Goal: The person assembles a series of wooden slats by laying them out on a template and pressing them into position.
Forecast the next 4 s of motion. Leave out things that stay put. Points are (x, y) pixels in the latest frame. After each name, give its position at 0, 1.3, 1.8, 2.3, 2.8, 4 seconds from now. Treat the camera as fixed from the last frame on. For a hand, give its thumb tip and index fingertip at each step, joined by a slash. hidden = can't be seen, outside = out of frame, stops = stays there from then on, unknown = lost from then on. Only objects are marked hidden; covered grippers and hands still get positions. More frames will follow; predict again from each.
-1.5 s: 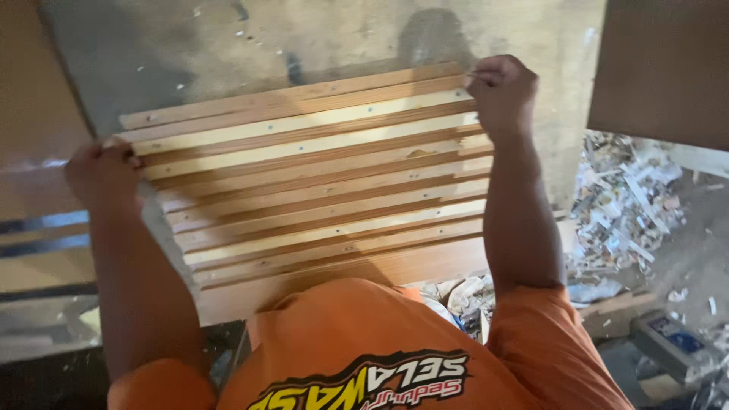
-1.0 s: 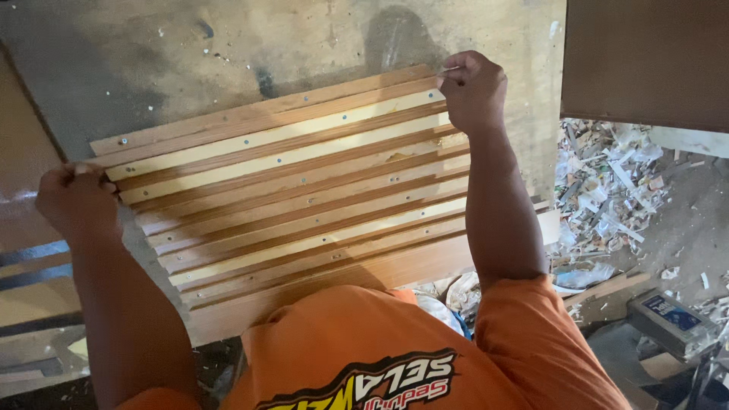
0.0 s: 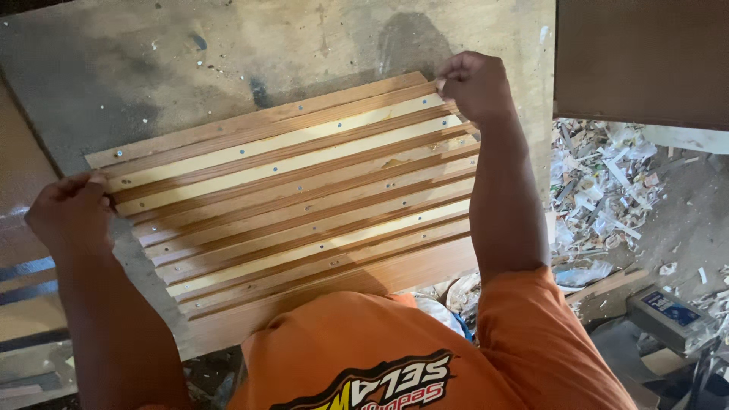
thin wood-grain strip: (268, 130) (255, 129) (159, 196) (325, 198) (308, 137) (299, 120)
left hand: (99, 181)/(98, 177) (64, 187)/(63, 178) outside outside (118, 177)/(117, 167) (116, 162)/(121, 164)
right hand: (441, 86)/(438, 77) (439, 79)/(442, 82) (413, 182)/(414, 159) (349, 167)/(338, 183) (393, 112)/(378, 113) (364, 99)/(365, 93)

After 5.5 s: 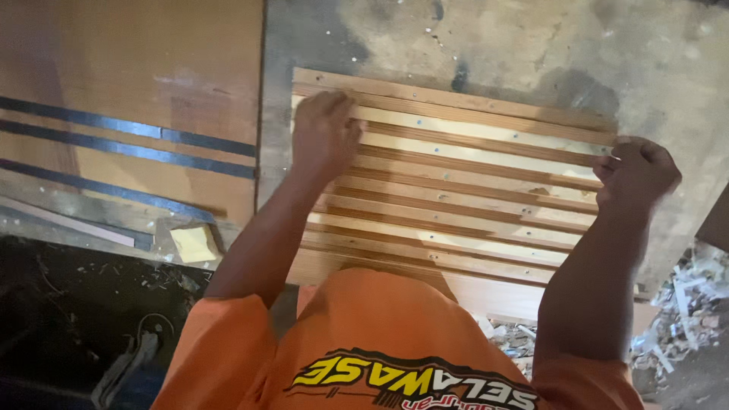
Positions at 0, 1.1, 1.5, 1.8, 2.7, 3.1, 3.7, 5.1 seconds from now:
thin wood-grain strip: (467, 116) (445, 119) (443, 119) (449, 118) (447, 117) (441, 116) (450, 117) (440, 112)
left hand: (354, 122)/(349, 101) (467, 161)/(454, 120) (507, 169)/(496, 127) (505, 164)/(500, 128) (519, 167)/(524, 139) (521, 176)/(526, 153) (394, 137)/(393, 113) (306, 85)/(292, 95)
right hand: (622, 153)/(620, 146) (595, 141)/(605, 156) (602, 145)/(606, 150) (601, 139)/(607, 148) (620, 148)/(610, 153) (641, 157)/(628, 141) (544, 149)/(546, 144) (318, 112)/(318, 104)

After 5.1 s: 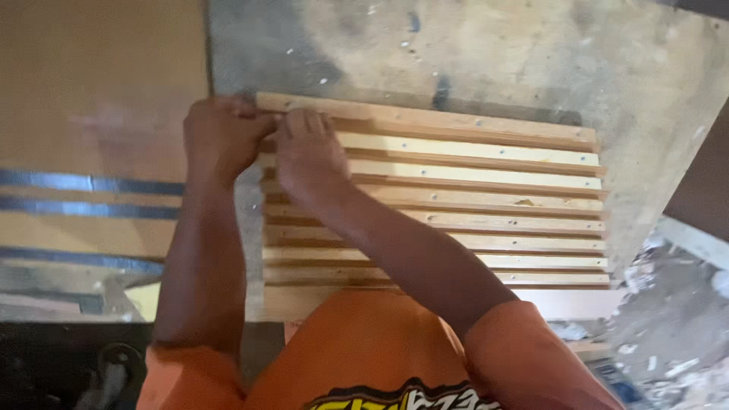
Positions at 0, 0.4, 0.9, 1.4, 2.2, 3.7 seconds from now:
thin wood-grain strip: (427, 132) (420, 138) (412, 143) (411, 137) (450, 136) hidden
slatted wooden panel: (433, 208) (433, 208) (433, 208) (433, 208) (447, 241) (460, 254)
left hand: (275, 113)/(260, 123) (271, 127)/(243, 137) (250, 128)/(226, 155) (200, 139)/(219, 116) (360, 309)/(370, 273) (289, 290)/(253, 276)
right hand: (294, 142)/(290, 129) (353, 155)/(358, 131) (495, 170)/(490, 170) (599, 175)/(584, 176) (548, 299)/(567, 309) (446, 331)/(488, 293)

